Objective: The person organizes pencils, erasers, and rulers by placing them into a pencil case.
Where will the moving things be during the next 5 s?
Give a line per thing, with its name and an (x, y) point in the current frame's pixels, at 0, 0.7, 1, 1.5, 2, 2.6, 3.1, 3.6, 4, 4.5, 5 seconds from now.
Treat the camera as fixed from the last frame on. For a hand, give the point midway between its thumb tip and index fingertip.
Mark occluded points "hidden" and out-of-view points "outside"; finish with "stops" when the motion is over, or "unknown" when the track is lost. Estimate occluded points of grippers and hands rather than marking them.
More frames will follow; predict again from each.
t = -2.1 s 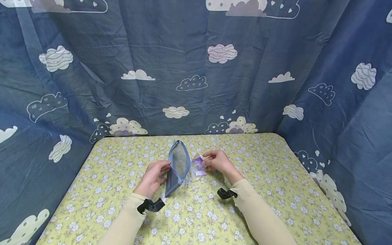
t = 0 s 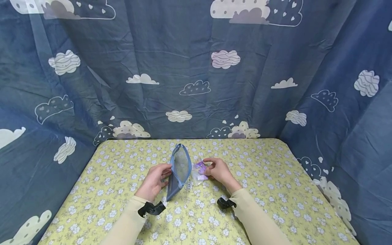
clear triangle ruler: (200, 165) (200, 166) (200, 165) (201, 161) (201, 157) (201, 155) (202, 152) (200, 150) (198, 150) (192, 155) (186, 159)
right hand: (210, 166) (210, 166) (212, 164) (213, 160) (214, 157) (215, 155) (214, 152) (210, 152) (208, 154) (202, 157) (195, 159)

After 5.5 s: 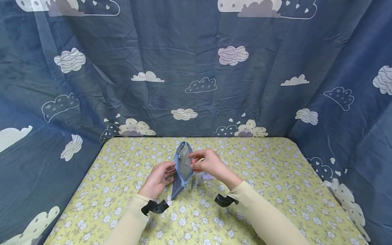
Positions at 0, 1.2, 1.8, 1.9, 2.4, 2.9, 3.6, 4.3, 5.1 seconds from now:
translucent plastic protractor: (202, 176) (202, 176) (202, 176) (203, 175) (203, 174) (203, 174) (205, 173) (210, 174) (211, 166)
right hand: (195, 161) (205, 152) (211, 164) (212, 165) (214, 168) (211, 168) (214, 169) (218, 167) (221, 161)

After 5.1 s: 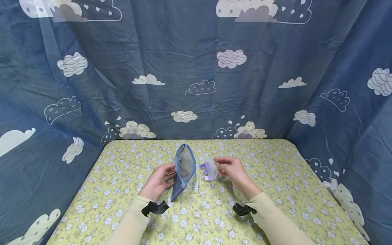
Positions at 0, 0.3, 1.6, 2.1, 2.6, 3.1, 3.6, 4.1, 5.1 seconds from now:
translucent plastic protractor: (211, 167) (211, 167) (207, 162) (199, 160) (191, 160) (187, 163) (185, 164) hidden hidden
right hand: (221, 162) (222, 162) (217, 157) (209, 155) (202, 155) (196, 158) (198, 158) (199, 156) (211, 163)

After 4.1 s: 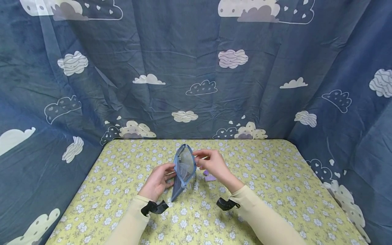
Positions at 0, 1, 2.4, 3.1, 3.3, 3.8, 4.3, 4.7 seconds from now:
right hand: (200, 156) (212, 163) (217, 176) stops

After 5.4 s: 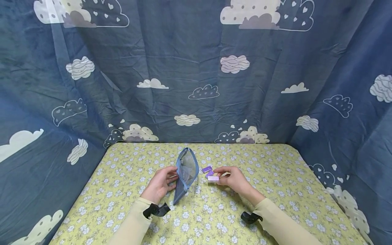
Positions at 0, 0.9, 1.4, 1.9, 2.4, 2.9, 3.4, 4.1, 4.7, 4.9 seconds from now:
pale lilac eraser: (213, 178) (212, 170) (208, 165) (202, 160) (195, 158) (189, 161) (184, 168) stops
right hand: (222, 176) (220, 169) (216, 163) (210, 158) (203, 157) (197, 158) (196, 158) (206, 155) (212, 160) (214, 165)

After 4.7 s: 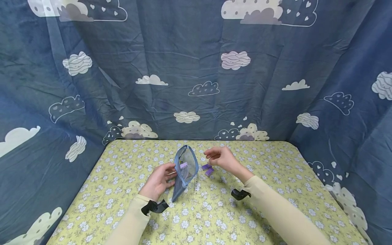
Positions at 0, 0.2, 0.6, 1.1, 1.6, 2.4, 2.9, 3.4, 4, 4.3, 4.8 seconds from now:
purple eraser: (209, 172) (209, 172) (209, 172) (210, 172) (209, 175) (213, 171) (213, 170) (213, 166) (212, 164) (211, 163) (207, 164)
right hand: (212, 158) (214, 163) (217, 168) (217, 170) (217, 173) (220, 168) (220, 166) (221, 163) (221, 160) (220, 160) (215, 161)

